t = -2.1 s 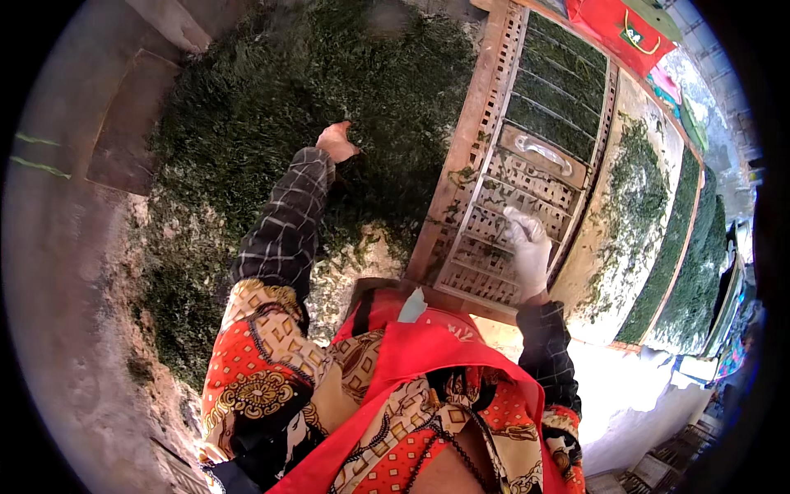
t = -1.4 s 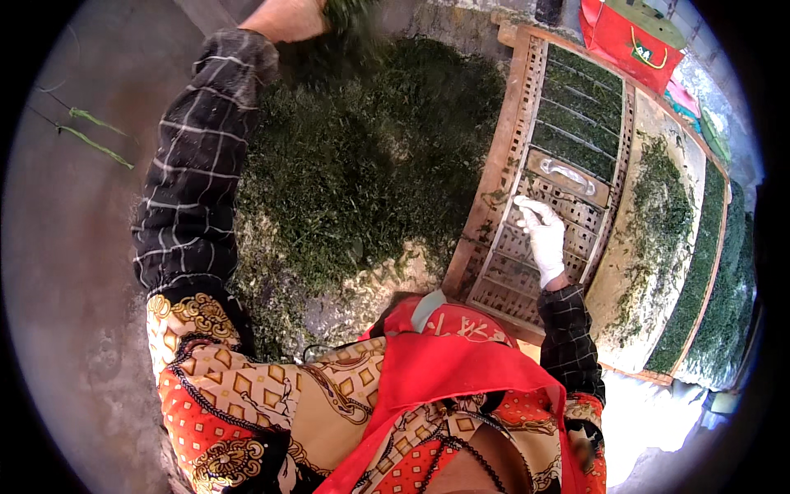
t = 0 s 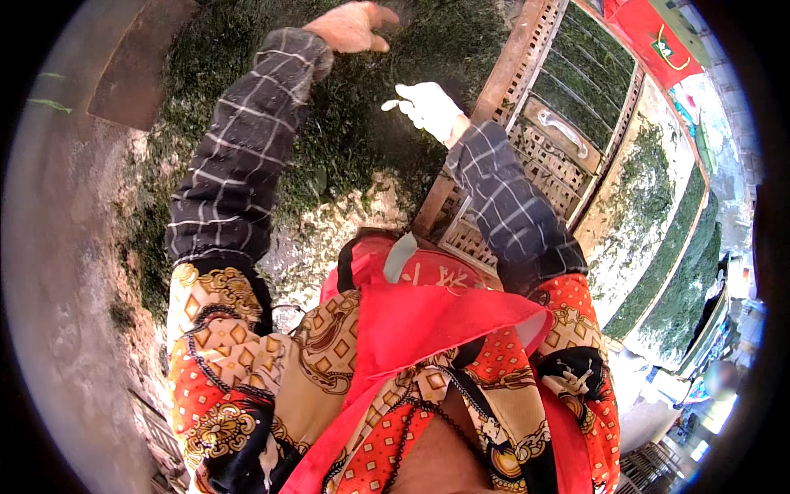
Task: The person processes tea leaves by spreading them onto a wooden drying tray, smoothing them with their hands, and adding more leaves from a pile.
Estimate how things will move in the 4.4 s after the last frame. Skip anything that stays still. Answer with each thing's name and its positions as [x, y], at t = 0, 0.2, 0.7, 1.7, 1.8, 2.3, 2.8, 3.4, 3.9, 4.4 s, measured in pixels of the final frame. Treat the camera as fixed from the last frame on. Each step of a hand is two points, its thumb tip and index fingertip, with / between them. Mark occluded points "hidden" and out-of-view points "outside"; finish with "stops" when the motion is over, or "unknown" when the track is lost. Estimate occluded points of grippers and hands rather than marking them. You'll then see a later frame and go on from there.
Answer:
bunch of long dark green leaves: [395, 72] [387, 70] [429, 65] [409, 22] [404, 12] outside [482, 93] [490, 140] [537, 131] [508, 121]
left hand: [385, 48]/[391, 14] [372, 22]/[381, 3] [435, 73]/[442, 31] [397, 67]/[407, 79] [395, 76]/[402, 85] [380, 49]/[379, 31] [463, 155]/[446, 155] [484, 127]/[485, 144] [531, 90]/[530, 101] [470, 79]/[458, 72]
right hand: [400, 87]/[396, 97] [406, 88]/[405, 98] [451, 44]/[431, 30] outside outside outside [507, 20]/[497, 38] [516, 114]/[505, 129] [556, 145]/[544, 154] [543, 148]/[545, 149]

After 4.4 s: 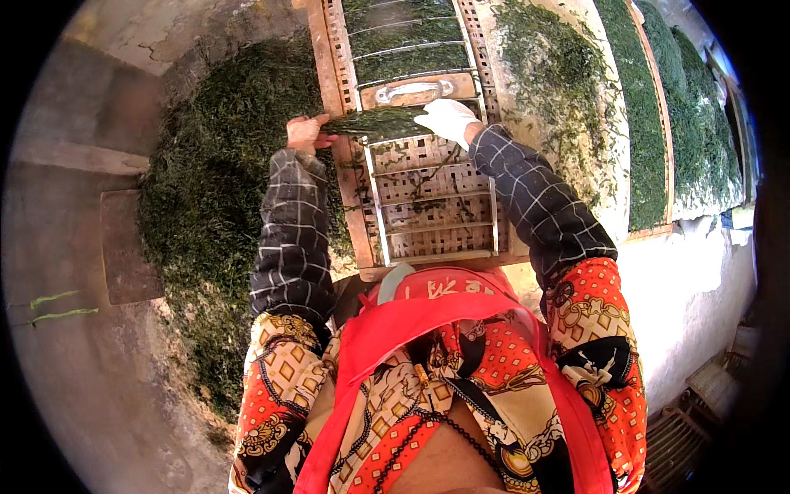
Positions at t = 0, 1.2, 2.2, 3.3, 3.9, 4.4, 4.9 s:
bunch of long dark green leaves: [377, 122] [421, 118] [434, 121] hidden hidden [430, 121] [433, 119]
small tuft of green leaf scraps: hidden hidden hidden outside outside [545, 21] [565, 26]
left hand: [323, 118]/[315, 118] [392, 149]/[400, 121] [427, 154]/[429, 122] unknown
right hand: [416, 119]/[427, 115] [488, 103]/[495, 98] [529, 69]/[542, 39] [542, 3]/outside [540, 7]/outside [543, 28]/[547, 15] [556, 28]/[561, 14]

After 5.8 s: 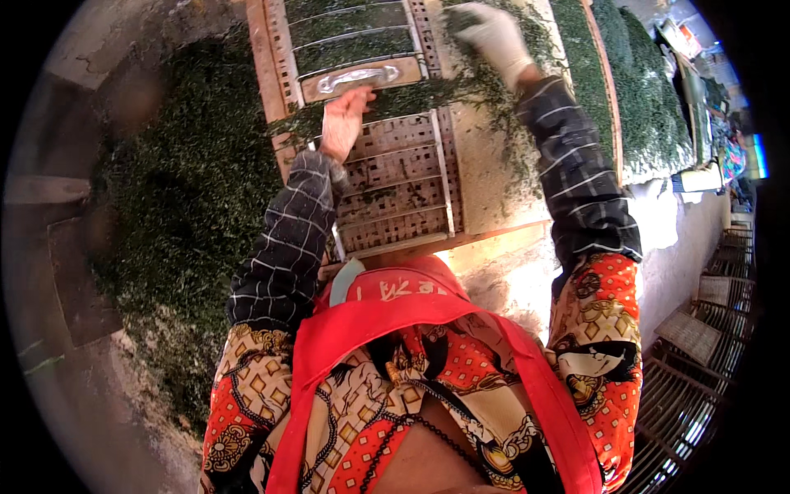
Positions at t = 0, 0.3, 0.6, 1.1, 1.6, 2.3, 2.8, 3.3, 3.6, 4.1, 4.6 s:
bunch of long dark green leaves: [380, 104] [365, 109] [361, 107] [353, 109] [365, 110] [367, 109] [374, 107] [370, 107] [384, 104] stops
small tuft of green leaf scraps: [459, 25] [353, 95] [354, 107] hidden hidden hidden hidden hidden hidden hidden hidden
left hand: [365, 94]/[371, 90] [352, 105]/[346, 92] [357, 117]/[349, 98] [338, 117]/[338, 107] [324, 123]/[324, 115] [302, 148]/[294, 109] [312, 122]/[312, 110] [315, 129]/[299, 104] [329, 133]/[323, 108] [351, 139]/[344, 113] [355, 144]/[345, 113]
right hand: [455, 27]/[445, 11] [372, 97]/[352, 63] [375, 115]/[370, 91] [360, 113]/[366, 98] [406, 96]/[409, 95] [328, 145]/[321, 118] [327, 152]/[323, 126] [327, 148]/[327, 133] [344, 130]/[340, 120] [505, 132]/[526, 112] [528, 83]/[533, 79]

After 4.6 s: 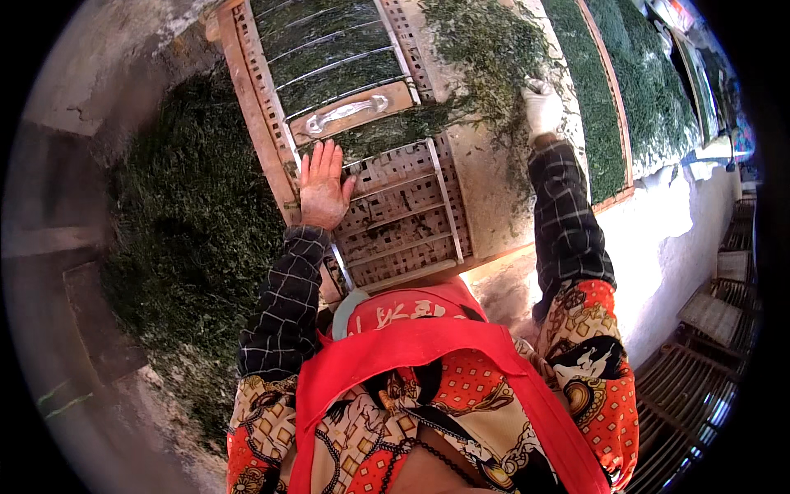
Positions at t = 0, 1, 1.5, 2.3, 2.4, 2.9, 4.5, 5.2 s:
wooden press block with metal handle: [349, 112] [349, 112] [349, 112] [349, 112] [349, 112] [349, 112] [349, 112] [342, 141]
bunch of long dark green leaves: [373, 136] [359, 141] [359, 142] [352, 146] [352, 147] [352, 146] [352, 145] hidden
left hand: [352, 178]/[338, 147] [344, 176]/[338, 145] [348, 161]/[335, 135] [420, 164]/[413, 127] [422, 167]/[418, 135] [420, 168]/[418, 147] [329, 186]/[317, 157] [328, 182]/[304, 154]
right hand: [525, 88]/[529, 83] [377, 139]/[366, 126] [374, 139]/[366, 132] [422, 117]/[421, 105] [410, 121]/[410, 112] [391, 134]/[399, 117] [379, 154]/[361, 131] [339, 143]/[332, 134]

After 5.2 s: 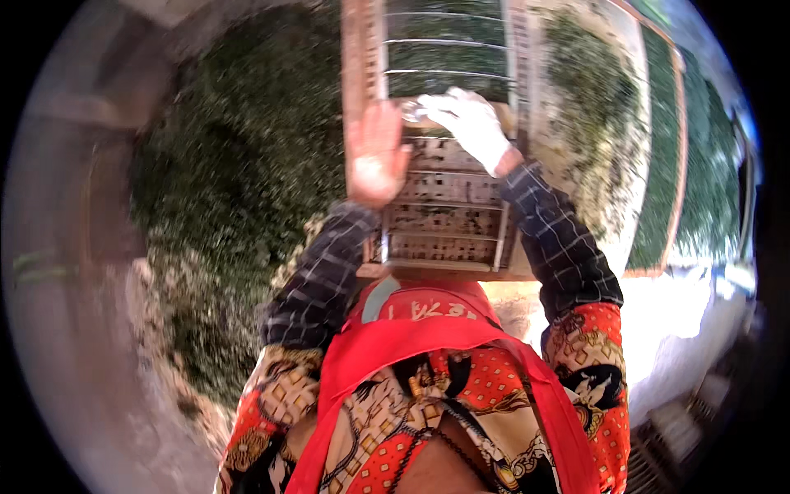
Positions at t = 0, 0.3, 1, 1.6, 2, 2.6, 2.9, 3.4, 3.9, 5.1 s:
bunch of long dark green leaves: hidden hidden [243, 156] [145, 176] [95, 174] [71, 171] [59, 169] [179, 163] [180, 183] [94, 145]
left hand: [406, 146]/[395, 110] [407, 156]/[396, 122] [254, 185]/[255, 163] [129, 186]/[114, 172] [56, 172]/[48, 162] unknown
right hand: [433, 114]/[427, 103] [434, 125]/[427, 110] [457, 118]/[454, 98] [392, 108]/[379, 91] [389, 102]/[375, 87] [364, 101]/[353, 94] [236, 79]/[221, 77] [194, 163]/[187, 184] [179, 157]/[188, 170] unknown

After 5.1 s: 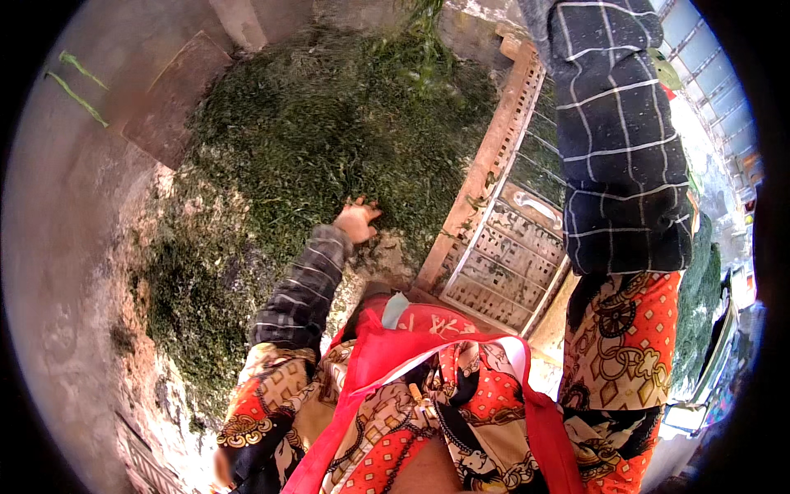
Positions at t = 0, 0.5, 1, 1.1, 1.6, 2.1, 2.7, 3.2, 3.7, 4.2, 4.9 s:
bunch of long dark green leaves: [422, 25] [444, 101] [466, 186] [462, 212] [492, 204] [485, 213] [517, 232] [519, 234] stops
left hand: [375, 227]/[376, 208] [444, 171]/[436, 159] [439, 136]/[426, 145] [443, 174]/[447, 193] [480, 168]/[478, 177] [410, 159]/[404, 160] [478, 238]/[500, 220] [490, 250]/[509, 230] stops

